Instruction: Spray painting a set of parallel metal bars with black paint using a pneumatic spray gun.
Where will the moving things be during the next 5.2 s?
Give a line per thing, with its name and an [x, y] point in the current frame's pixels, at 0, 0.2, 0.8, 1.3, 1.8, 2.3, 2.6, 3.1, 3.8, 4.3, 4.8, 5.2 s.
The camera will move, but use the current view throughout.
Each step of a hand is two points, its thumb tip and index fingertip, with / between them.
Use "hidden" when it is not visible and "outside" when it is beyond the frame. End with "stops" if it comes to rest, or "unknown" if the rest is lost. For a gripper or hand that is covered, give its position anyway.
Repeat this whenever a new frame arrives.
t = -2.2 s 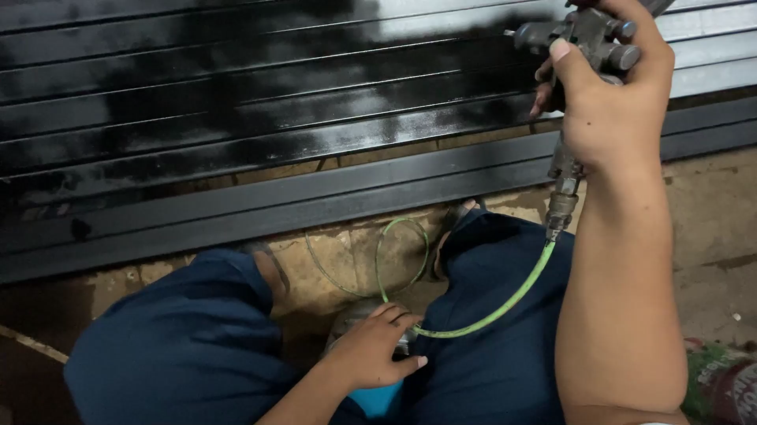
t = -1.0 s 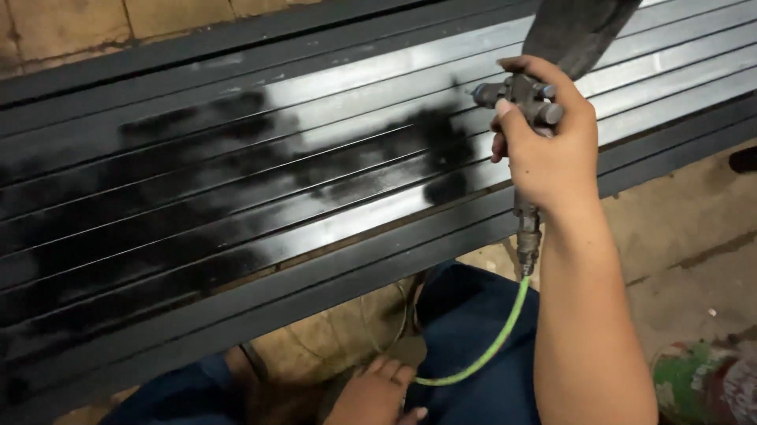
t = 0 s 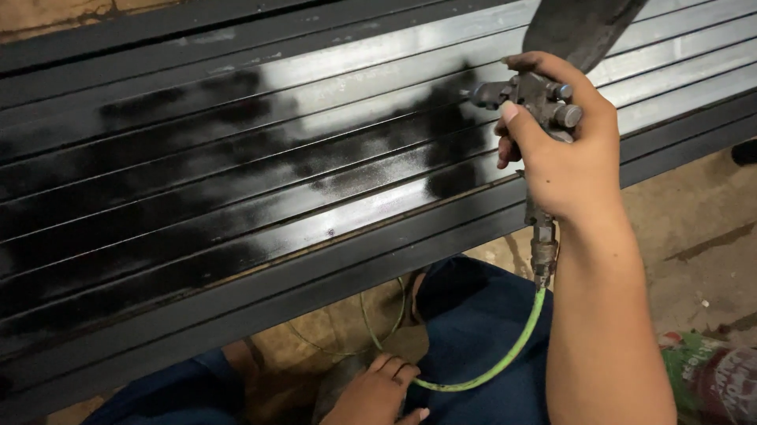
metal pneumatic spray gun with green hose: [539, 104] [531, 105] [526, 102] [527, 102] [504, 109] [517, 103] [502, 106] [474, 111] [475, 111] [470, 115] [461, 119] [481, 122]
right hand: [512, 109]/[507, 67] [500, 107]/[498, 69] [499, 108]/[496, 68] [500, 106]/[496, 68] [473, 114]/[470, 75] [489, 109]/[483, 69] [475, 111]/[469, 73] [445, 116]/[440, 76] [446, 116]/[442, 76] [443, 121]/[436, 84] [434, 125]/[427, 89] [454, 127]/[449, 88]

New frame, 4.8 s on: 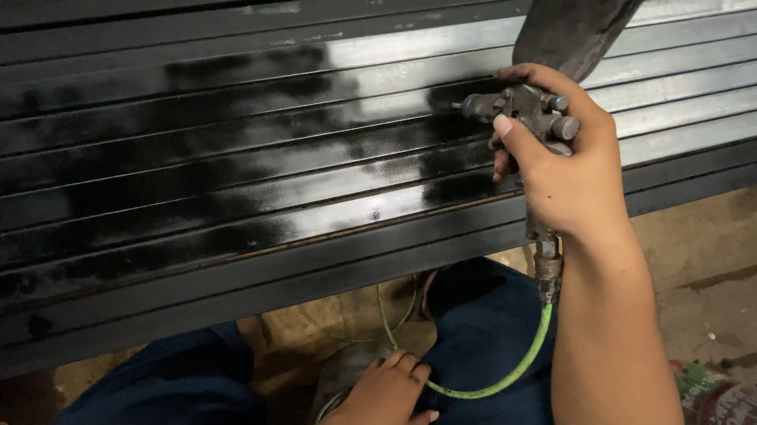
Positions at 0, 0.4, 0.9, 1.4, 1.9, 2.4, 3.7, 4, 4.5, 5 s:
metal pneumatic spray gun with green hose: [531, 114] [550, 120] [514, 122] [503, 119] [509, 116] [475, 120] [494, 112] [484, 114] [502, 106] [508, 104]
right hand: [502, 118]/[500, 81] [520, 122]/[521, 83] [484, 126]/[483, 89] [474, 122]/[468, 87] [479, 122]/[475, 82] [445, 128]/[442, 87] [462, 117]/[461, 76] [451, 119]/[451, 79] [471, 110]/[465, 72] [476, 110]/[474, 71]

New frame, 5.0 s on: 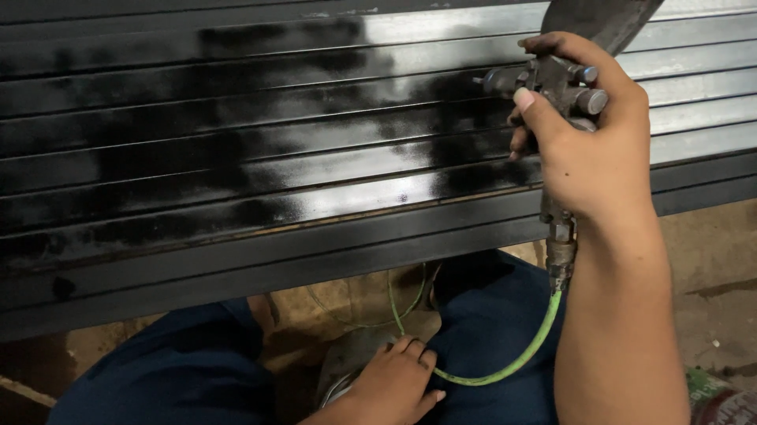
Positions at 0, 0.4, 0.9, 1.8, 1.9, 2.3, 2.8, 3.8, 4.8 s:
metal pneumatic spray gun with green hose: [557, 89] [533, 92] [495, 91] [535, 82] [544, 80] [561, 76] [495, 85] [483, 83] [478, 95]
right hand: [522, 93]/[525, 51] [498, 99]/[500, 56] [464, 96]/[463, 51] [504, 89]/[502, 44] [512, 85]/[511, 42] [531, 83]/[532, 37] [463, 93]/[461, 48] [452, 90]/[447, 48] [445, 104]/[444, 61]

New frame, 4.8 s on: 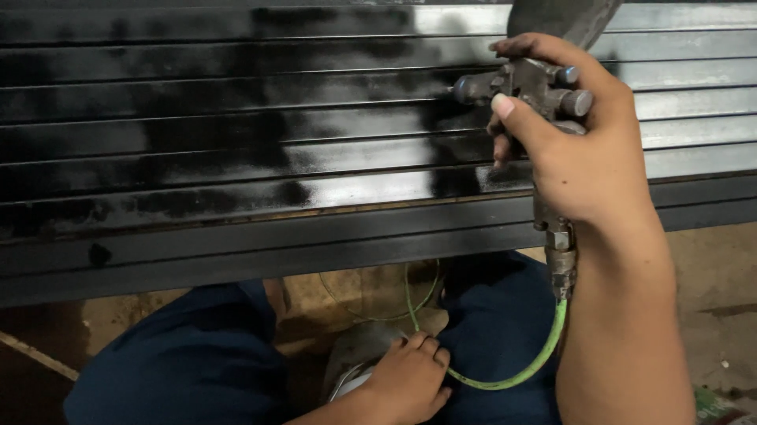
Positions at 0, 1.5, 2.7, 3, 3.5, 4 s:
metal pneumatic spray gun with green hose: [536, 91] [582, 74] [606, 75] [619, 74] [597, 90] [575, 86]
right hand: [500, 98]/[503, 54] [541, 72]/[553, 29] [567, 74]/[578, 32] [584, 73]/[595, 30] [558, 92]/[565, 51] [542, 87]/[549, 45]

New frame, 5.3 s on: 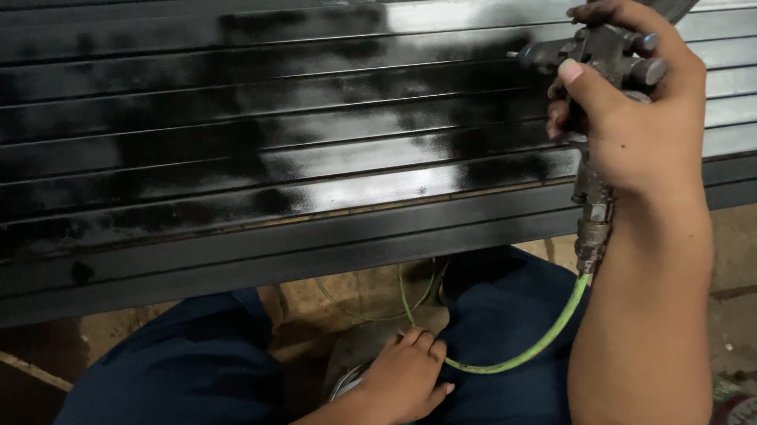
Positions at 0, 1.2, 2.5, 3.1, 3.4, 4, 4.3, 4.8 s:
metal pneumatic spray gun with green hose: [604, 64] [634, 49] [634, 52] [612, 52] [621, 48] [610, 48] [593, 49] [576, 49]
right hand: [567, 65]/[578, 21] [602, 43]/[636, 0] [597, 51]/[628, 13] [574, 52]/[601, 8] [587, 50]/[616, 0] [574, 46]/[601, 6] [554, 49]/outside [537, 51]/[556, 5]

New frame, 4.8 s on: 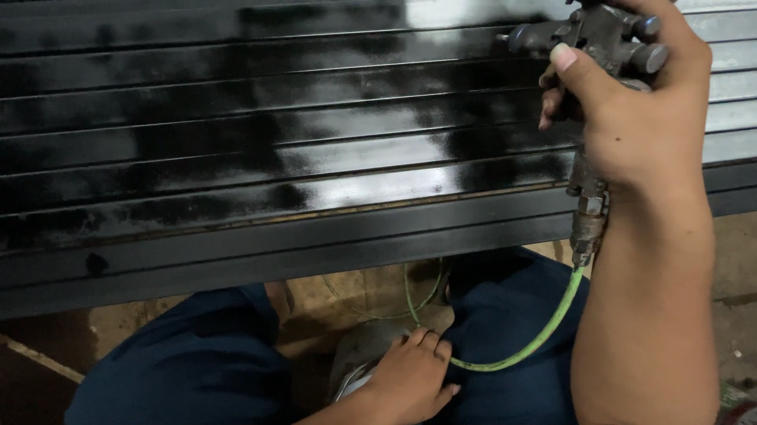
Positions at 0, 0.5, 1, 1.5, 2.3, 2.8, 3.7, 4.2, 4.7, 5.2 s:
metal pneumatic spray gun with green hose: [603, 46] [622, 44] [593, 49] [588, 52] [574, 58] [535, 57] [544, 56] [531, 52] [527, 49] [561, 42]
right hand: [562, 48]/[584, 0] [588, 44]/outside [551, 53]/[573, 4] [545, 58]/[567, 10] [530, 59]/[548, 16] [492, 65]/[501, 15] [506, 60]/[513, 18] [489, 58]/[505, 14] [487, 54]/[503, 6] [526, 45]/outside

